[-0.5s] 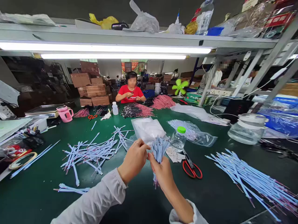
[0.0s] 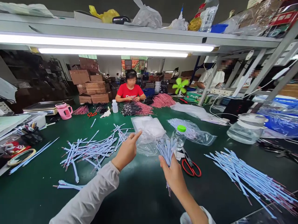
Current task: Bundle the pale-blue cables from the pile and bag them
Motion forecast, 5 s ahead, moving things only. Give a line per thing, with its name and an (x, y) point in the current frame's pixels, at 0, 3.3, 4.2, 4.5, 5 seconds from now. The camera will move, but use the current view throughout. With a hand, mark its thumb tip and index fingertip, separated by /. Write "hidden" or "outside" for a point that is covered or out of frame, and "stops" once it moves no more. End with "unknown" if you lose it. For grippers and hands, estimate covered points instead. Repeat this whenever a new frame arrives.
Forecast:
bundle of pale-blue cables: (168, 159) (153, 156) stops
bundle of pale-blue cables: hidden (117, 162) (117, 162) (117, 162) (106, 165)
left hand: (134, 145)/(142, 131) (107, 149)/(106, 147) (112, 162)/(113, 157) (109, 164)/(116, 153) (97, 179)/(104, 155)

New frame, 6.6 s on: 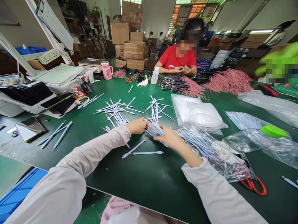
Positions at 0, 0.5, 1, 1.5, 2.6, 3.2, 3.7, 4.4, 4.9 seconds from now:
bundle of pale-blue cables: (155, 129) (158, 131) (161, 137) (172, 129) (134, 115) (142, 121) (121, 130) (132, 114) (126, 126)
left hand: (144, 130)/(146, 127) (137, 151)/(137, 150) (131, 143)/(132, 144) (120, 114)/(122, 114) (112, 116)/(113, 118) (116, 130)/(114, 130) (110, 133)/(110, 130) (103, 131)/(101, 132) (111, 134)/(109, 134)
right hand: (156, 137)/(161, 132) (162, 137)/(162, 137) (160, 142)/(162, 147) (156, 131)/(154, 135) (137, 121)/(136, 121) (139, 126)/(141, 128) (125, 133)/(127, 133) (130, 118)/(132, 118) (127, 130)/(127, 128)

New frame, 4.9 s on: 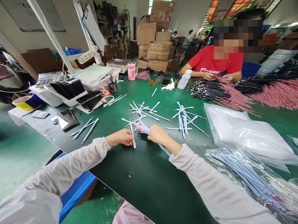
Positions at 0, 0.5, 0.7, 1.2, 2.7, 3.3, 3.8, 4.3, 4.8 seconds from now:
bundle of pale-blue cables: (149, 132) (178, 128) (183, 128) (180, 134) (195, 142) (197, 146) (194, 150) (197, 152) (200, 162)
left hand: (135, 139)/(133, 139) (146, 130)/(145, 132) (152, 133)/(150, 134) (171, 137)/(163, 136) (181, 143)/(181, 150) (200, 164)/(199, 141) (198, 166)/(199, 147) (203, 168)/(203, 155) (210, 165)/(218, 174)
right hand: (150, 137)/(150, 134) (168, 133)/(165, 132) (174, 130)/(167, 125) (171, 133)/(170, 133) (189, 138)/(187, 134) (189, 143)/(192, 133) (189, 147)/(191, 133) (191, 153)/(188, 132) (197, 152)/(188, 135)

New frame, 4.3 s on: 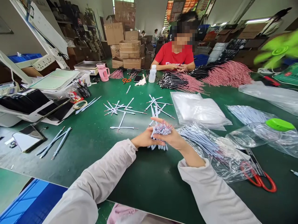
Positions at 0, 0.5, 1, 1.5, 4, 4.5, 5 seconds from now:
bundle of pale-blue cables: (160, 134) (162, 142) (162, 144) (157, 134) hidden (157, 144) (155, 148)
left hand: (166, 146)/(167, 135) (167, 142)/(176, 147) (166, 143)/(177, 149) (168, 138)/(170, 139) unknown

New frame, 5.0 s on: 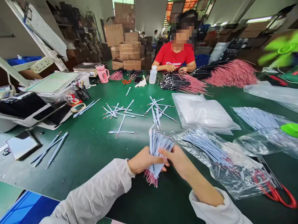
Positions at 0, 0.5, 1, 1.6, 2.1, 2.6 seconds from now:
bundle of pale-blue cables: (157, 157) (159, 159) (159, 160) (172, 185) (178, 223) outside
left hand: (168, 159)/(168, 157) (164, 161)/(173, 159) (164, 159)/(174, 162) (183, 195)/(183, 197) outside outside
right hand: (161, 147)/(160, 149) (165, 149)/(164, 156) (163, 149)/(162, 154) (185, 170)/(191, 149) (205, 207)/(202, 207) outside

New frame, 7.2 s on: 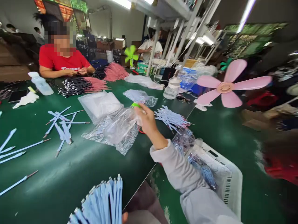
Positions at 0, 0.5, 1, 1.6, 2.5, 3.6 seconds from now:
bundle of pale-blue cables: hidden (108, 223) (107, 223) (104, 223) outside outside
clear bottle with green cap: (122, 123) (124, 116) (126, 110) stops
small white cloth: (138, 116) (137, 115) (136, 113) (113, 213) (112, 202) (95, 204)

